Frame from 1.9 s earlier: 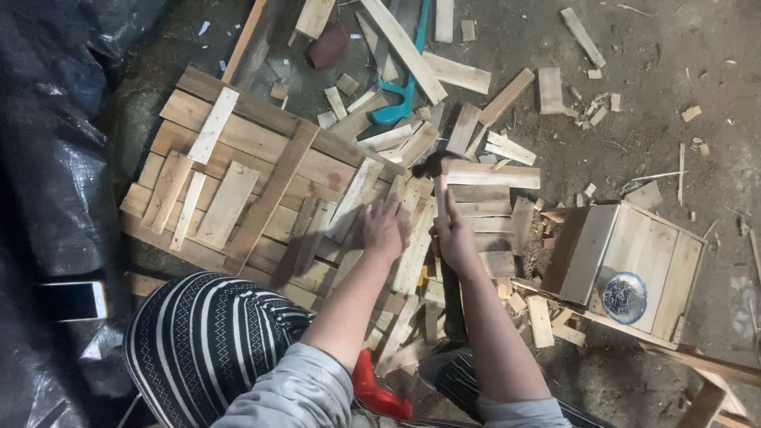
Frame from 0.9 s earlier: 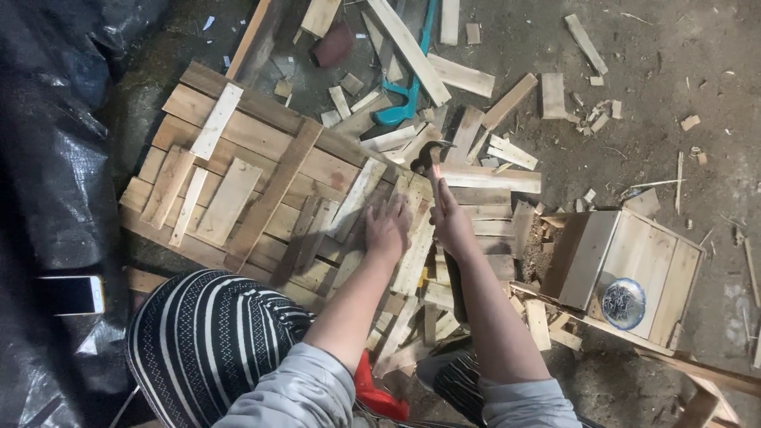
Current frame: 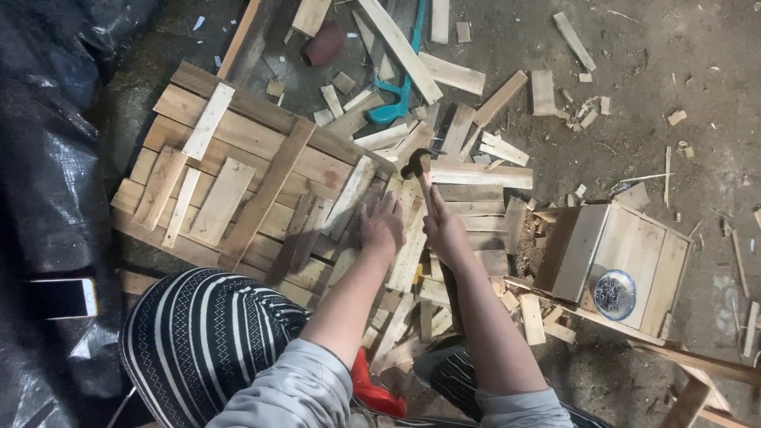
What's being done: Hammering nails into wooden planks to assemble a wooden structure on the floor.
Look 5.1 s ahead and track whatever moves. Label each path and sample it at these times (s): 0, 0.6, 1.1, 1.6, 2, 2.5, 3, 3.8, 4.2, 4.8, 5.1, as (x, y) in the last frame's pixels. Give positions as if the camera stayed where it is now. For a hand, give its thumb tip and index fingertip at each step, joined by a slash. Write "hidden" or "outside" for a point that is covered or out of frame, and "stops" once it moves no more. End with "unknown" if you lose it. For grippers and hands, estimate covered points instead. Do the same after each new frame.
claw hammer with wooden handle: (430, 204) (431, 214) (431, 209) (439, 216) (458, 260) (453, 285) (459, 288) (456, 293) (460, 258) (445, 229) (437, 239)
left hand: (400, 236)/(397, 204) (402, 231)/(399, 203) (403, 235)/(399, 202) (404, 238)/(399, 204) (411, 245)/(399, 205) (397, 254)/(395, 207) (395, 252)/(393, 204) (404, 250)/(396, 207) stops
right hand: (426, 217)/(432, 185) (426, 234)/(429, 200) (428, 233)/(433, 199) (435, 232)/(444, 197) (454, 262)/(468, 241) (432, 288)/(454, 263) (395, 284)/(419, 254) (444, 301)/(468, 279) (445, 278)/(452, 263) (437, 248)/(440, 246) (433, 247)/(434, 245)

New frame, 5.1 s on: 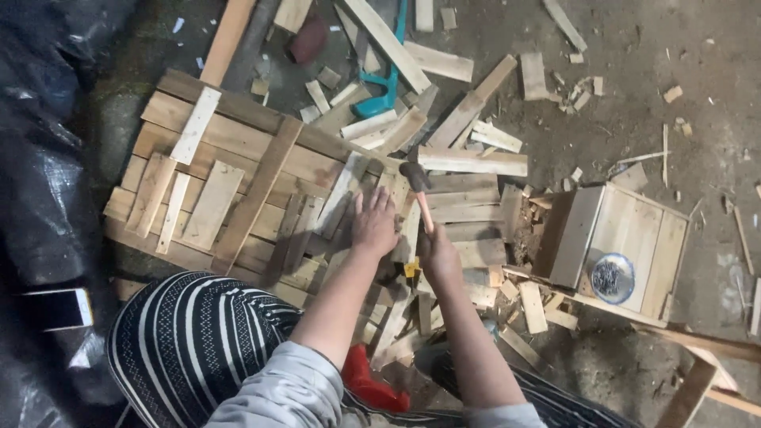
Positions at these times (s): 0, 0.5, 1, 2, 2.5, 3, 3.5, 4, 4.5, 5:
claw hammer with wooden handle: (428, 222) (418, 224) (422, 225) (436, 189) (429, 192) (427, 207) (420, 218) stops
right hand: (425, 230)/(427, 228) (411, 238)/(415, 238) (415, 239)/(417, 239) (432, 196)/(442, 173) (425, 209)/(434, 177) (422, 223)/(432, 191) (420, 243)/(427, 212) (414, 242)/(424, 215) (412, 242)/(424, 219) (410, 236)/(422, 214)

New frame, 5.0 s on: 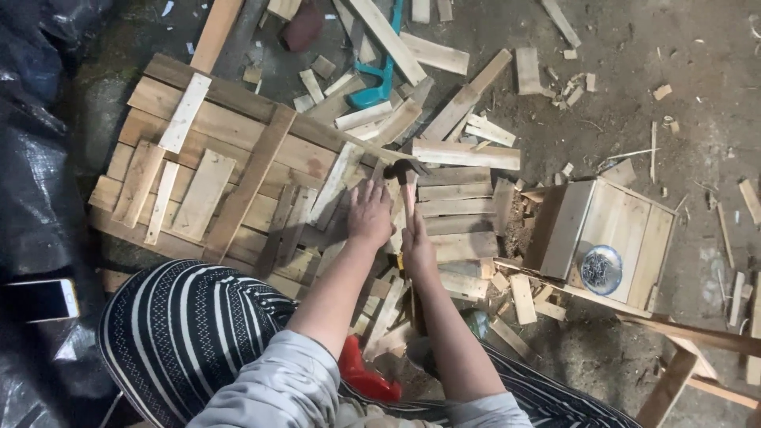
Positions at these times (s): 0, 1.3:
claw hammer with wooden handle: (410, 216) (426, 197)
right hand: (404, 232)/(416, 210) (422, 222)/(431, 190)

